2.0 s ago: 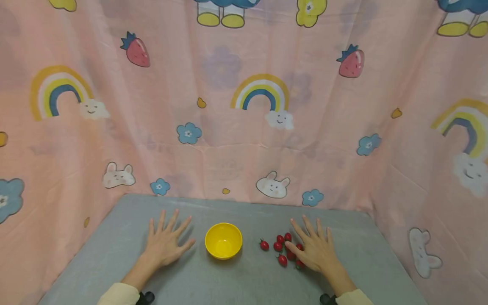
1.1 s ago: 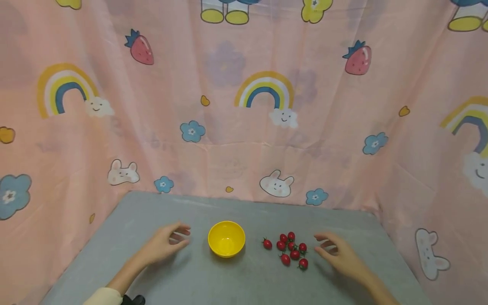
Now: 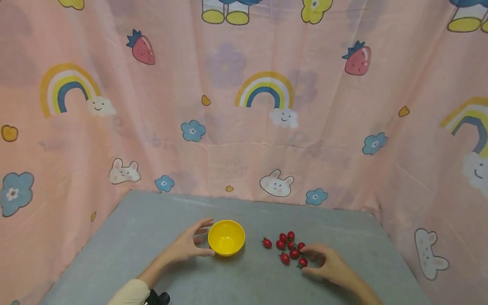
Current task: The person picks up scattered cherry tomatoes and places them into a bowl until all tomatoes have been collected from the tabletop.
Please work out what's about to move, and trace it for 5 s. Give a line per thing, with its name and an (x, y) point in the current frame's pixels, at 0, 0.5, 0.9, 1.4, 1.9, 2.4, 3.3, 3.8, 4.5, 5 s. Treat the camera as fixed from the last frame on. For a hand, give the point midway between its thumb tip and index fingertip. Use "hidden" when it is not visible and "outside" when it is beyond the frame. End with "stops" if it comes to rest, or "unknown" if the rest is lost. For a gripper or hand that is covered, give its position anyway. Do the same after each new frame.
red cherry tomato: (303, 263) (303, 261) (303, 260) (308, 251) (301, 243) (289, 236) (266, 229) (252, 227) (224, 240) (224, 240)
right hand: (307, 259) (306, 259) (307, 257) (312, 250) (305, 242) (292, 235) (271, 228) (258, 227) (249, 228) (267, 227)

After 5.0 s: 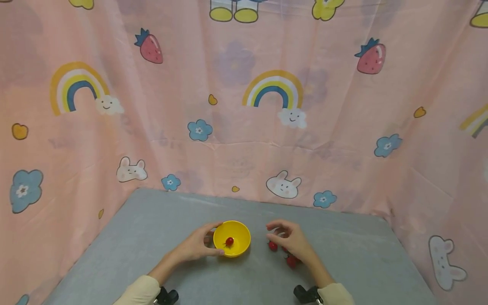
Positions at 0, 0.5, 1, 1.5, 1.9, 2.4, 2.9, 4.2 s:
red cherry tomato: (309, 251) (309, 251) (309, 251) (309, 251) (309, 250) (310, 249) (312, 245) (292, 230)
right hand: (274, 230) (299, 232) (317, 238) (315, 244) (313, 247) (313, 247) (316, 243) (298, 228)

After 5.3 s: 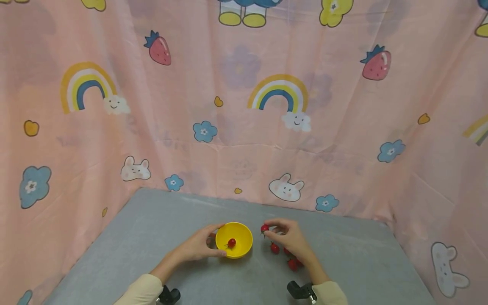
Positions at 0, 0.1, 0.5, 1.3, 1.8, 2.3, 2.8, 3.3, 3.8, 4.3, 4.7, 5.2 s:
red cherry tomato: (265, 229) (263, 229) (255, 231) (239, 243) stops
right hand: (271, 228) (269, 228) (261, 229) (260, 232) (287, 235) (308, 236) (318, 239) (319, 246) (316, 254) (310, 258) (306, 259) (306, 257)

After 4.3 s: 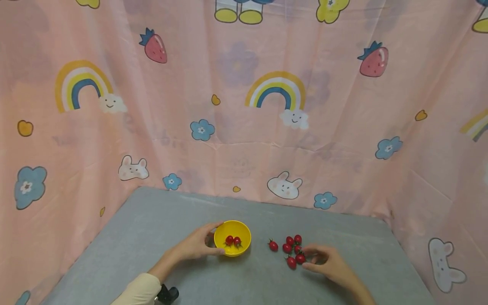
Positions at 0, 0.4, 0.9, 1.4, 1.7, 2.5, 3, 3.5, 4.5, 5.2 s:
red cherry tomato: (300, 258) (300, 259) (300, 257) (302, 251) (302, 249) (271, 234) (255, 232) (246, 232) (229, 248) (229, 248)
right hand: (308, 255) (304, 257) (304, 255) (306, 248) (305, 246) (277, 234) (260, 231) (252, 230) (274, 231) (301, 239)

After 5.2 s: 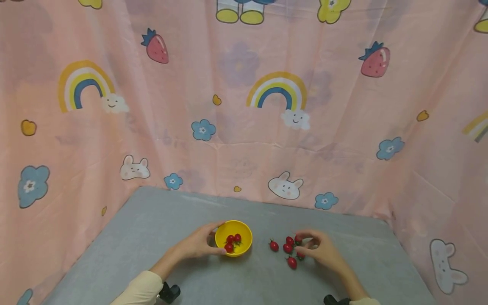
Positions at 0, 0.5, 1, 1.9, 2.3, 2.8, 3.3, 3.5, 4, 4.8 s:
red cherry tomato: (300, 254) (300, 254) (301, 253) (300, 251) (303, 247) (302, 239) (292, 233) (285, 230) (271, 228) (252, 228)
right hand: (301, 239) (307, 246) (305, 250) (305, 250) (308, 245) (307, 236) (298, 231) (291, 230) (277, 227) (259, 227)

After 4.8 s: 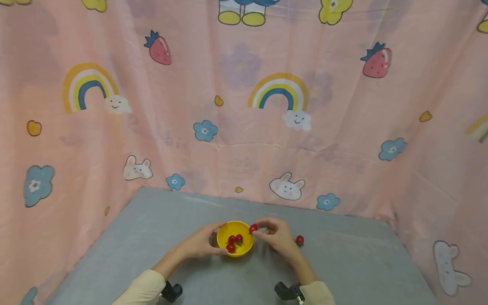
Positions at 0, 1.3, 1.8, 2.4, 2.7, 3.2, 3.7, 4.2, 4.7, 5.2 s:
red cherry tomato: (253, 229) (238, 245) stops
red cherry tomato: (294, 264) (294, 264) (294, 264) (294, 264) (294, 263) (294, 262) (301, 253) (301, 241) (291, 234) (281, 230)
right hand: (260, 228) (294, 233) (306, 244) (301, 257) (299, 260) (300, 259) (305, 251) (306, 238) (298, 233) (288, 230)

